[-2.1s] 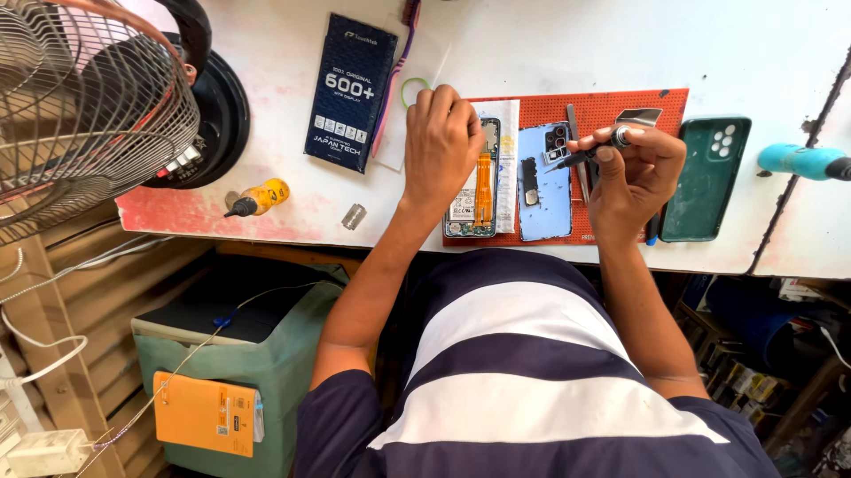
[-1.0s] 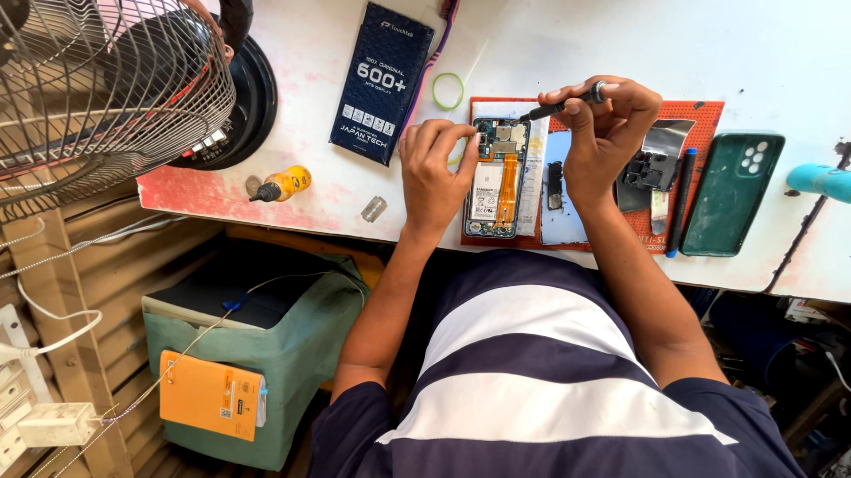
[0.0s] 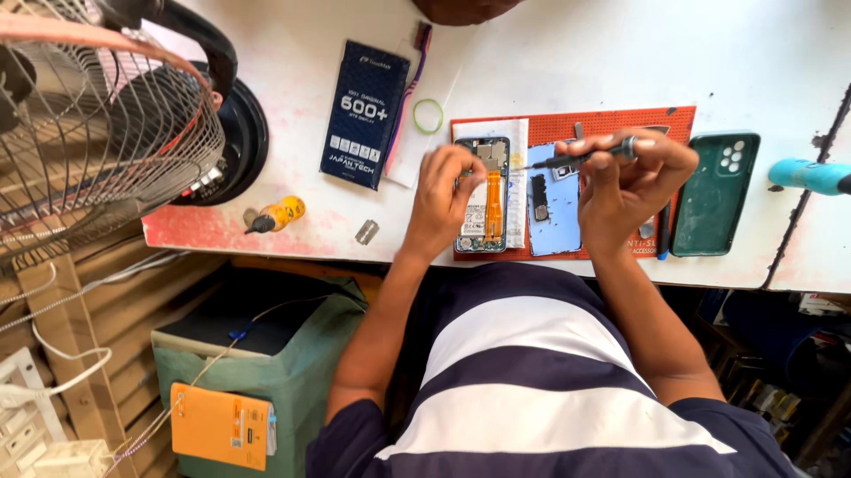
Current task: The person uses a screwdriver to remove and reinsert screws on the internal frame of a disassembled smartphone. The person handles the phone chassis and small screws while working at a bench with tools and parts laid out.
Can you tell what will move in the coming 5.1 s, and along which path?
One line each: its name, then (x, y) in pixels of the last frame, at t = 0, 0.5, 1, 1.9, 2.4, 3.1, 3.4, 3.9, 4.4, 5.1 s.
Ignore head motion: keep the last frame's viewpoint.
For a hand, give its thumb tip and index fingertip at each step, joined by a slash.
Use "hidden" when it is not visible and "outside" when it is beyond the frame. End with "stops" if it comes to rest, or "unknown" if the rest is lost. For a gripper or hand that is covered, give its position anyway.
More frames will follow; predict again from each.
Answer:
black precision screwdriver: (585, 157) (550, 186) (533, 182) (500, 157) (500, 162) (497, 157) (490, 157) stops
left hand: (483, 170)/(477, 172) (480, 187)/(479, 187) (481, 187)/(477, 184) (465, 171)/(475, 157) (465, 168)/(475, 156) (393, 197)/(396, 186) (397, 222)/(391, 214) stops
right hand: (598, 155)/(638, 147) (560, 184)/(603, 179) (539, 180)/(575, 175) (506, 163)/(516, 152) (504, 167)/(516, 159) (500, 165)/(508, 153) (490, 168)/(503, 157) (488, 173)/(516, 160) (489, 166)/(514, 155) (484, 171)/(505, 161)

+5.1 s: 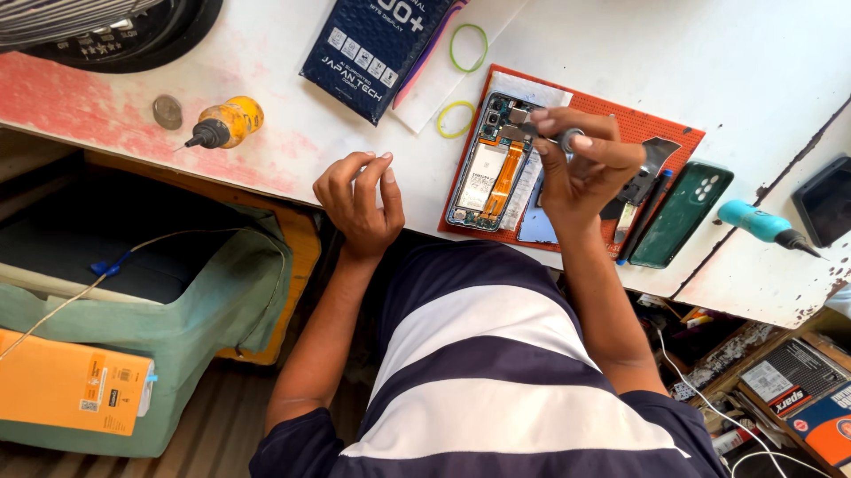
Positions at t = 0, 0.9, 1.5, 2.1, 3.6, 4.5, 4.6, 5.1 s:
black precision screwdriver: (553, 137) (596, 252) (628, 236) (628, 225) (626, 286) (597, 308) (596, 308) (599, 301)
left hand: (386, 167)/(385, 155) (476, 223)/(473, 184) (437, 179)/(432, 161) (429, 173)/(422, 158) (496, 264)/(487, 258) (493, 271)/(488, 263) (493, 270)/(490, 263) (509, 267)/(507, 262)
right hand: (535, 143)/(579, 142) (599, 254)/(636, 225) (607, 228)/(671, 247) (608, 221)/(671, 232) (602, 281)/(685, 296) (565, 298)/(652, 323) (565, 298)/(649, 324) (559, 295)/(646, 318)

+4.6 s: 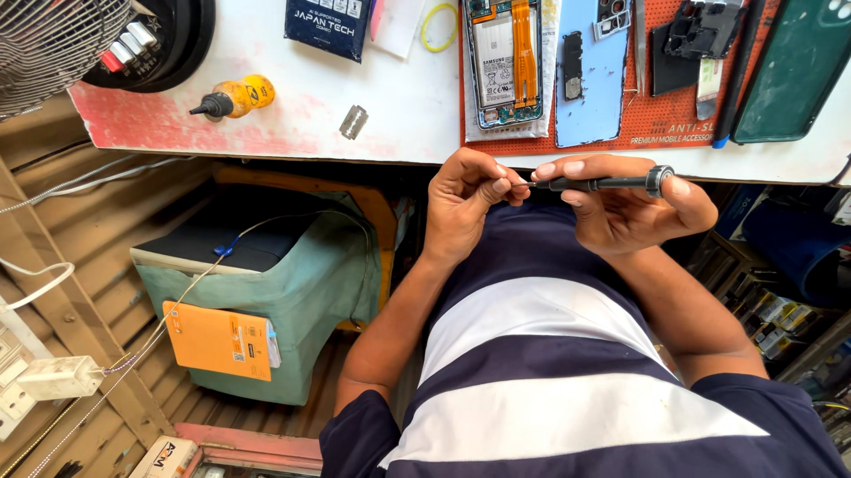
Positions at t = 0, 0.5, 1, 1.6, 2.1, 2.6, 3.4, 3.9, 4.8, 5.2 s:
black precision screwdriver: (601, 183) (606, 175) (595, 122) (556, 121) (546, 121) (539, 127) (523, 132) (530, 127) (716, 146) (752, 119)
left hand: (502, 180)/(499, 174) (513, 170)/(508, 164) (528, 121)/(526, 113) (495, 120)/(510, 105) (493, 121)/(511, 101) (424, 93)/(413, 77) (403, 89)/(395, 77) (404, 89)/(398, 76) (403, 86)/(398, 73) (412, 84)/(407, 73)
right hand: (573, 185)/(662, 181) (564, 183)/(664, 176) (552, 133)/(638, 125) (547, 125)/(580, 123) (540, 125)/(570, 126) (536, 130)/(560, 128) (525, 140)/(555, 132) (536, 130)/(557, 124) (680, 147)/(800, 138) (705, 122)/(822, 118)

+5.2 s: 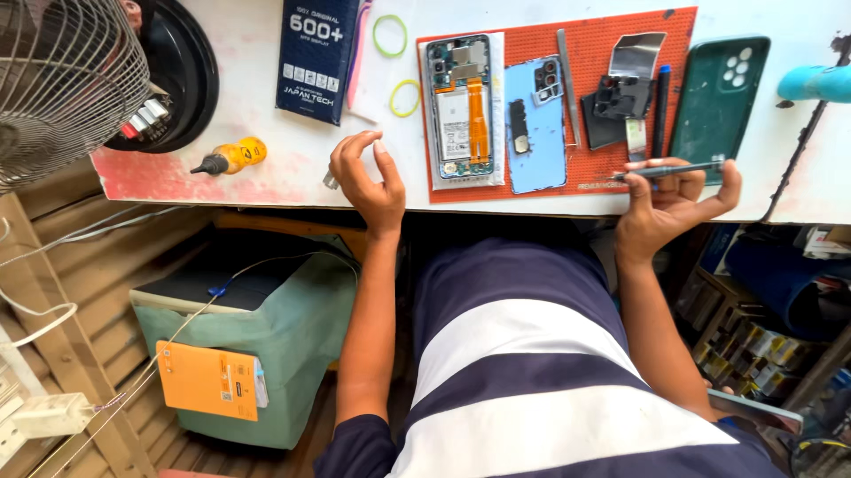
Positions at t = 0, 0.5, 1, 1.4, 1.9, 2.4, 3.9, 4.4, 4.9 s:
black precision screwdriver: (672, 169) (661, 171) (664, 175) (598, 134) (603, 151) (578, 154) (497, 209) (514, 199) (517, 165)
black phone loudspeaker module: (519, 126) (519, 126) (519, 126) (562, 141) (560, 132) (557, 129) (478, 217) (481, 211) (478, 166)
left hand: (380, 145)/(375, 137) (520, 169)/(515, 109) (538, 165)/(550, 102) (588, 180)/(580, 110) (570, 169)/(574, 97) (510, 162)/(503, 107) (474, 221)/(464, 196) (453, 214)/(452, 200) (454, 173)/(451, 151)
right hand: (635, 171)/(725, 168) (624, 178)/(708, 166) (630, 177)/(717, 168) (590, 154)/(578, 135) (573, 153)/(572, 135) (560, 154)/(571, 134) (486, 228)/(482, 193) (492, 210)/(494, 196) (499, 165)/(498, 150)

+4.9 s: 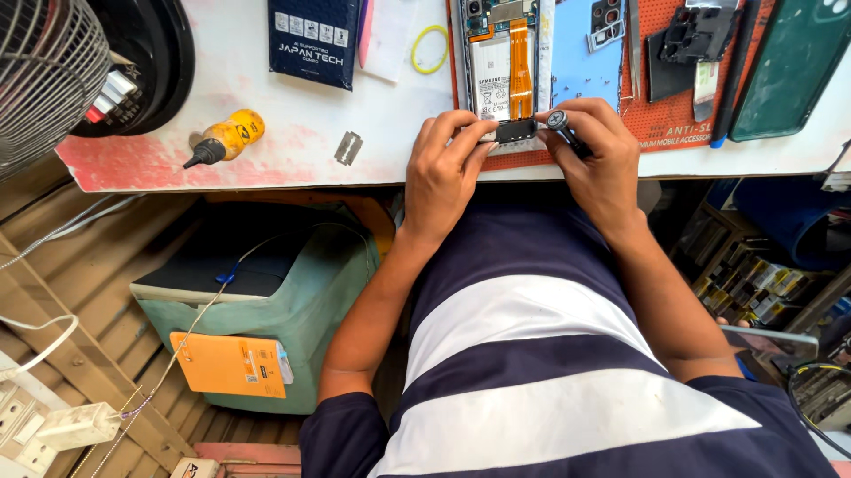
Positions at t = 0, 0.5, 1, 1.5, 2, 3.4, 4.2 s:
black precision screwdriver: (566, 131) (573, 133) (541, 148) (538, 153) (537, 152) (544, 157) (670, 102)
left hand: (491, 145)/(490, 119) (491, 146)/(490, 118) (492, 148)/(492, 120) (487, 162)/(495, 126) (483, 164)/(494, 126) (505, 199)/(493, 141) (499, 178)/(483, 154)
right hand: (543, 131)/(544, 113) (552, 131)/(551, 117) (545, 154)/(529, 120) (546, 160)/(527, 123) (547, 162)/(526, 123) (552, 163)/(532, 127) (649, 114)/(729, 65)

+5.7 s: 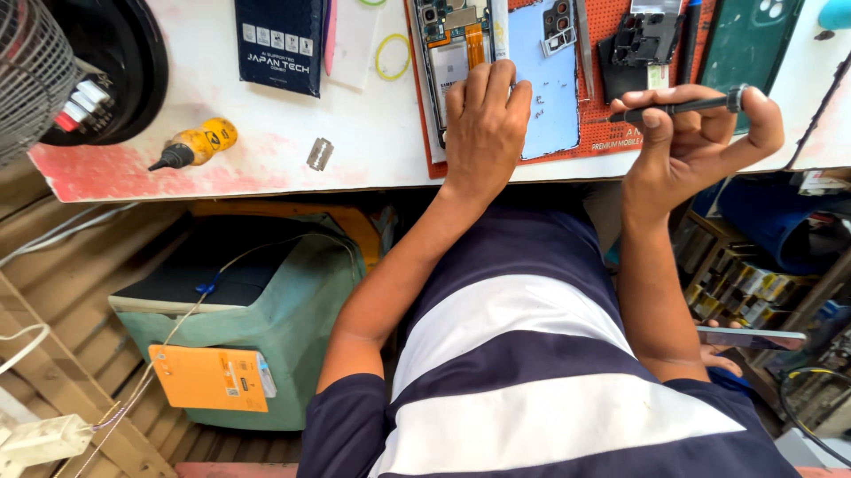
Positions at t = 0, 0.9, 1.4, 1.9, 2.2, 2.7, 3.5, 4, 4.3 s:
black precision screwdriver: (675, 108) (607, 158) (580, 195) (580, 193) (555, 161) (550, 118) (618, 101) (603, 119) (553, 130)
left hand: (516, 98)/(517, 99) (487, 192)/(486, 175) (477, 192)/(470, 179) (477, 192)/(470, 180) (459, 173)/(447, 168) (479, 144)/(482, 136) (506, 133)/(504, 112) (463, 150)/(460, 121) (463, 146)/(458, 124)
right hand: (655, 101)/(741, 97) (580, 173)/(677, 141) (554, 203)/(644, 190) (550, 196)/(639, 183) (521, 166)/(537, 132) (540, 128)/(599, 92) (605, 95)/(689, 93) (594, 131)/(625, 96) (544, 137)/(549, 95)

